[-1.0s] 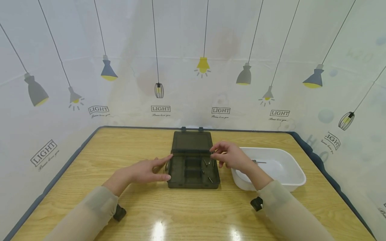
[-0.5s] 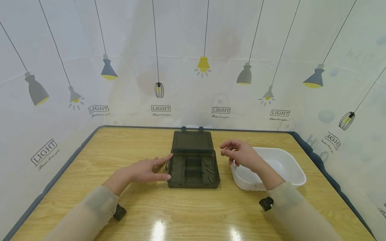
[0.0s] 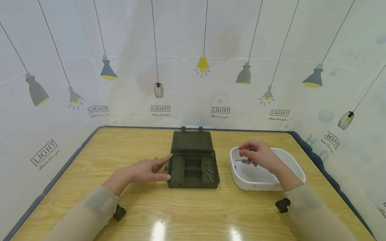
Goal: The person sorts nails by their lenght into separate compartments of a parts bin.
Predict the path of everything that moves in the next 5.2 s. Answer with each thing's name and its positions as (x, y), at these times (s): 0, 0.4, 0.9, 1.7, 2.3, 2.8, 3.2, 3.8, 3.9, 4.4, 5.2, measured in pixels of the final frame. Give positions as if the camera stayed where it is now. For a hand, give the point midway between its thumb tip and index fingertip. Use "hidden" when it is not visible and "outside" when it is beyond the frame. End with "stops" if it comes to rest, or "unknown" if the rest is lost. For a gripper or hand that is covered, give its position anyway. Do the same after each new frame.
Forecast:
long metal nail: (235, 167) (235, 167) (235, 167) (237, 168) (237, 170) (240, 173) (245, 166) (237, 148) (235, 147) (219, 143) (193, 147)
right hand: (237, 150) (245, 154) (236, 165) (235, 168) (236, 169) (239, 170) (243, 165) (235, 152) (233, 151) (218, 146) (192, 149)

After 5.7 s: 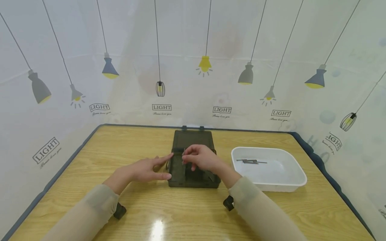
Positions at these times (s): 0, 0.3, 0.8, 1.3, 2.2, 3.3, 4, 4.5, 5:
long metal nail: (183, 158) (175, 169) stops
long metal nail: hidden hidden hidden hidden (250, 162) (251, 165) (250, 165) (244, 154) (228, 152)
right hand: (184, 155) (183, 157) (206, 150) (240, 151) (247, 162) (248, 164) (247, 163) (242, 153) (227, 147)

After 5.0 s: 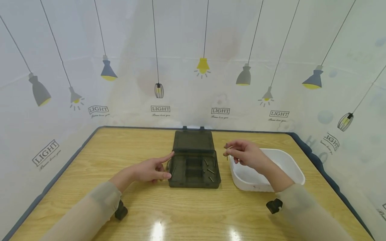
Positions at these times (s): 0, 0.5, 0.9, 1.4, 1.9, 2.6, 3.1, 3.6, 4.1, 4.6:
long metal nail: (227, 153) (203, 155) (187, 160) (183, 165) (175, 171) stops
long metal nail: hidden (260, 163) (260, 163) (260, 163) (260, 163) hidden hidden (257, 164) (251, 167) (251, 168)
right hand: (225, 148) (205, 150) (188, 154) (184, 157) (187, 158) (233, 152) (251, 163) (255, 164) stops

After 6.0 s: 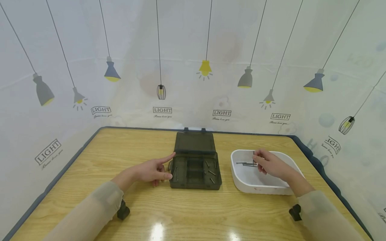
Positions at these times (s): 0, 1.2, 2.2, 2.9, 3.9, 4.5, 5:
long metal nail: (253, 158) (214, 144) (186, 160) (177, 174) stops
right hand: (250, 156) (213, 142) (186, 157) (184, 161) (233, 153) (248, 166) (247, 166)

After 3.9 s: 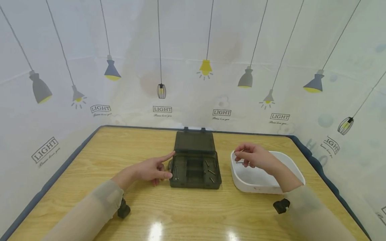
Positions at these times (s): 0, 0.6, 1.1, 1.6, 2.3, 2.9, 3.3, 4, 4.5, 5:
long metal nail: (250, 164) (250, 164) (250, 163) (252, 167) (250, 169) (250, 161) (249, 156) (232, 156) (217, 153) (205, 154)
right hand: (233, 152) (247, 165) (246, 166) (247, 167) (248, 168) (248, 162) (245, 158) (231, 153) (217, 150) (205, 150)

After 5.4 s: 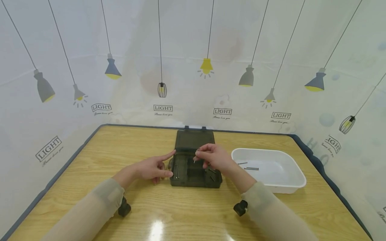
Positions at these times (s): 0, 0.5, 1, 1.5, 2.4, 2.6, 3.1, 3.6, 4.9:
long metal nail: (195, 158) (189, 162) (187, 164) (179, 171) stops
right hand: (197, 152) (189, 157) (187, 159) (191, 158) (244, 156) (248, 159) (250, 165) stops

